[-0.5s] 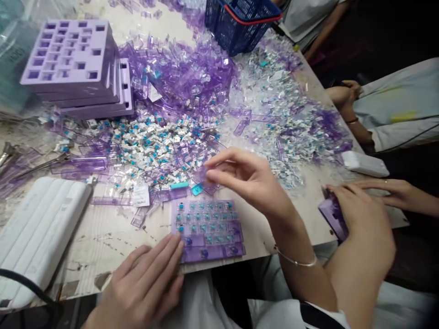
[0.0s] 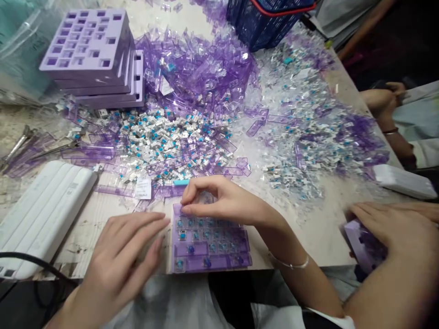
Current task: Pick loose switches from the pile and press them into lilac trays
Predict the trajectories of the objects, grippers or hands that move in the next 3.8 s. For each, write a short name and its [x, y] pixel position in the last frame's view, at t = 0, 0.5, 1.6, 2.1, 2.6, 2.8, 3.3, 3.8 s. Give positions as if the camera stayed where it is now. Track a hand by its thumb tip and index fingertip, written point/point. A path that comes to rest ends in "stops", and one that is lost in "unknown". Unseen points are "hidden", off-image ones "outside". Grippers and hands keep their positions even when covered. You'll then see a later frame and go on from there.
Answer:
left hand: [153, 242]/[167, 225] [172, 224]/[182, 207] [165, 243]/[178, 220] [167, 246]/[190, 226] [184, 251]/[193, 223] [185, 254]/[190, 230] [188, 251]/[193, 224] [187, 254]/[186, 230]
right hand: [183, 212]/[188, 210] [187, 208]/[193, 212] [189, 210]/[196, 216] [217, 202]/[206, 202] [210, 146]/[202, 139] [199, 136]/[199, 138] [219, 130]/[218, 133] [134, 158]/[128, 154]

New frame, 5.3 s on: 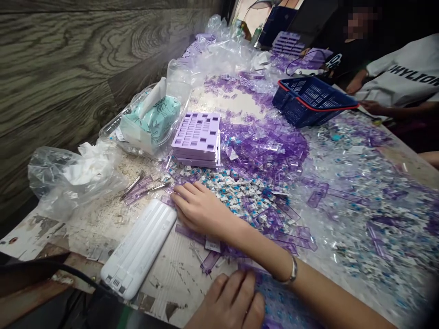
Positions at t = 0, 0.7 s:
right hand: [178, 205]/[178, 203] [153, 189]/[153, 186]

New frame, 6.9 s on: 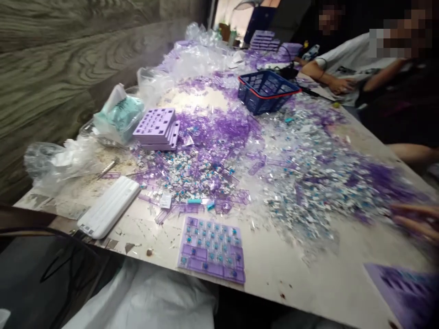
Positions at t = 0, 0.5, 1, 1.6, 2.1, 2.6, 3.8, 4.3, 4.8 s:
lilac tray with blue switches: [212, 249] [212, 249] [212, 249] [214, 249] [214, 248] [215, 249] [202, 247] [200, 254] [197, 259]
oblong clear purple keycap: hidden [256, 253] [239, 229] [241, 227] [252, 231] [251, 243] [230, 224] [225, 229] [224, 230]

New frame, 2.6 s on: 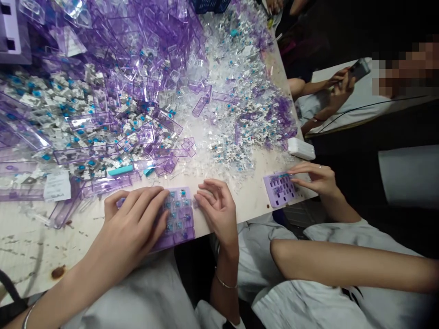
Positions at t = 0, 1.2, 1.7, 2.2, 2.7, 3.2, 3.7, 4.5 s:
lilac tray with blue switches: [160, 219] [144, 225] [144, 233] [141, 239] [146, 256] stops
oblong clear purple keycap: [196, 201] [172, 196] [167, 201] [166, 204] [157, 209] [153, 215] [149, 212] [145, 226]
left hand: [164, 212]/[171, 194] [164, 216]/[152, 197] [162, 220]/[152, 195] [168, 229]/[150, 203] [166, 228]/[149, 218] [163, 241]/[146, 230] [155, 223]/[151, 225] [149, 237]/[150, 237]
right hand: [196, 194]/[203, 183] [181, 201]/[170, 192] [175, 202]/[168, 200] [171, 206]/[172, 201] [163, 213]/[162, 207] [160, 221]/[156, 218] [158, 217]/[152, 207] [150, 229]/[143, 214]

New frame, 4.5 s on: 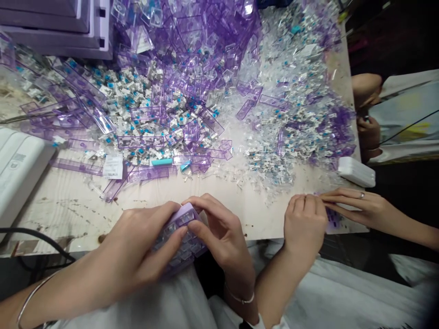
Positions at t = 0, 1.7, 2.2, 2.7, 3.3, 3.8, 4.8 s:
lilac tray with blue switches: [175, 242] [201, 203] stops
oblong clear purple keycap: [186, 218] [228, 182] stops
clear purple keycap: hidden hidden hidden [227, 140] [247, 128] [240, 134] [175, 199]
right hand: [189, 221]/[183, 205] [247, 176]/[239, 163] [232, 147]/[225, 137] [227, 143]/[232, 144] [248, 134]/[250, 126] [242, 135]/[242, 133] [189, 208]/[176, 200]

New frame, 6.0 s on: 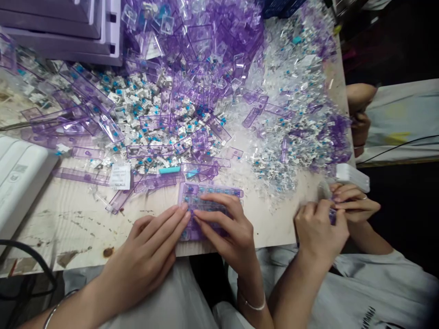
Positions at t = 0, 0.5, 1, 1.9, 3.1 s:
lilac tray with blue switches: [209, 213] [209, 213] [209, 213] [209, 213] [189, 213]
small clear purple keycap: [191, 190] [191, 190] [191, 190] [191, 190] [165, 185]
oblong clear purple keycap: [236, 193] [236, 193] [236, 193] [236, 193] [226, 198]
clear purple keycap: [190, 209] [190, 209] [190, 210] [193, 206] [161, 212]
left hand: [174, 243]/[192, 217] [169, 238]/[187, 220] [162, 231]/[188, 213] [184, 240]/[204, 216] [119, 242]/[136, 208]
right hand: [200, 216]/[194, 213] [195, 225]/[190, 214] [196, 219]/[190, 212] unknown

